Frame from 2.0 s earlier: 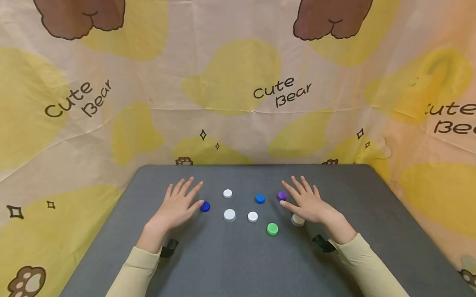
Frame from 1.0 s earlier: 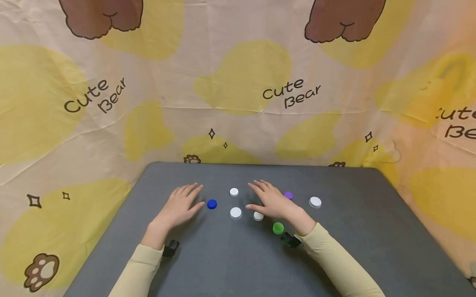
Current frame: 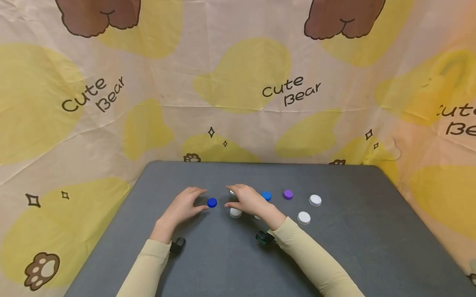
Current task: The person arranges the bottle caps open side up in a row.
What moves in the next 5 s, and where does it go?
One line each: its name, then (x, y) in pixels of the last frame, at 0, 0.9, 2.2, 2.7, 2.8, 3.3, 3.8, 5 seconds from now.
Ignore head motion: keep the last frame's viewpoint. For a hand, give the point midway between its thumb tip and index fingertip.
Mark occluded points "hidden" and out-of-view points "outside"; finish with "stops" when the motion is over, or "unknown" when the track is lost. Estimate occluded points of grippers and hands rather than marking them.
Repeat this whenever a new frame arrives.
dark blue bottle cap: (212, 202) (212, 202) (212, 201) (212, 201) (212, 202) (212, 207) (211, 211) (208, 220)
left hand: (204, 200) (206, 201) (208, 201) (207, 202) (207, 203) (207, 208) (206, 214) (206, 221)
right hand: (223, 197) (214, 201) (210, 202) (210, 203) (210, 203) (210, 208) (209, 211) (207, 219)

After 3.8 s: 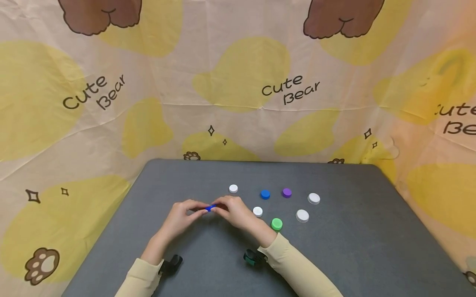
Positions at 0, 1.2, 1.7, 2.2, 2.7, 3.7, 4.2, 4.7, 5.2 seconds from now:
dark blue bottle cap: (210, 208) (207, 217) (204, 219) (201, 222) (199, 230) (191, 239) stops
left hand: (205, 211) (205, 218) (201, 221) (198, 223) (196, 232) (189, 241) (186, 240) (186, 240) (189, 224)
right hand: (208, 209) (207, 216) (202, 222) (200, 225) (197, 234) (191, 241) (190, 240) (189, 240) (197, 227)

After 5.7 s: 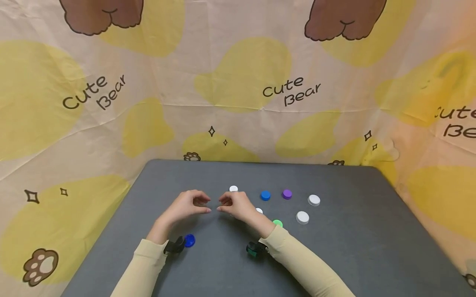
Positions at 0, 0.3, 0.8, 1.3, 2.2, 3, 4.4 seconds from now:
small white bottle cap: (234, 189) (234, 189) (234, 189) (233, 189) (233, 189) (233, 190) (225, 219)
left hand: (207, 206) (216, 199) (225, 192) (229, 190) (230, 191) (230, 193) (224, 222)
right hand: (215, 206) (223, 198) (231, 190) (232, 191) (231, 191) (230, 192) (223, 221)

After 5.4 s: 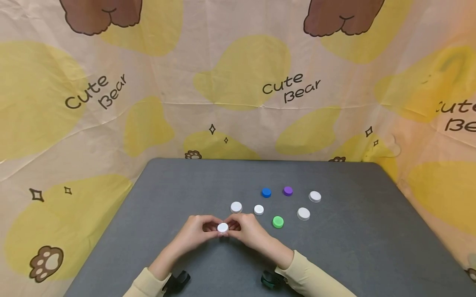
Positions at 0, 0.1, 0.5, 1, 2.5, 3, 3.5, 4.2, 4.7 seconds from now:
small white bottle cap: (222, 228) (222, 228) (222, 227) (222, 225) (215, 225) (213, 231) (214, 236) stops
left hand: (220, 230) (220, 230) (220, 230) (220, 229) (214, 228) (212, 234) (213, 240) stops
right hand: (220, 230) (220, 230) (220, 229) (221, 226) (214, 228) (212, 235) (213, 240) stops

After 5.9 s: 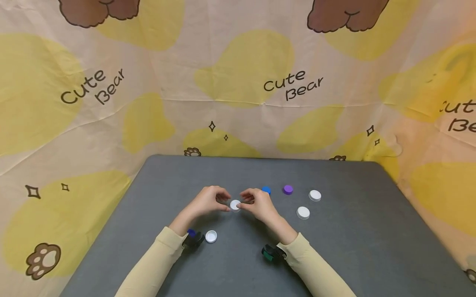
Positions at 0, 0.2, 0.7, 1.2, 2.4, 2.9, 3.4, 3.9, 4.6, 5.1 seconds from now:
large white bottle cap: (235, 205) (235, 205) (236, 205) (236, 205) (236, 204) (237, 214) (237, 217) (237, 215) (238, 220) (237, 223)
left hand: (227, 205) (230, 203) (230, 206) (231, 208) (233, 207) (234, 216) (234, 220) (233, 218) (235, 220) (235, 224)
right hand: (236, 201) (237, 201) (236, 204) (235, 207) (234, 206) (236, 216) (236, 220) (236, 216) (239, 220) (237, 222)

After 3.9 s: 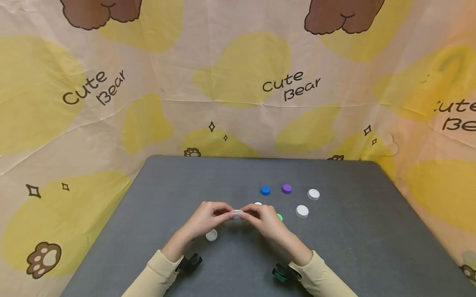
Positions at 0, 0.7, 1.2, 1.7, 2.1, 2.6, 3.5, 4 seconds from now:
large white bottle cap: (237, 214) (238, 218) (237, 221) (235, 223) (234, 225) (233, 230) (231, 236) (230, 236)
left hand: (233, 217) (235, 219) (235, 223) (232, 226) (232, 229) (231, 234) (227, 239) (227, 239)
right hand: (236, 215) (239, 218) (237, 220) (235, 224) (234, 229) (234, 234) (232, 239) (231, 239)

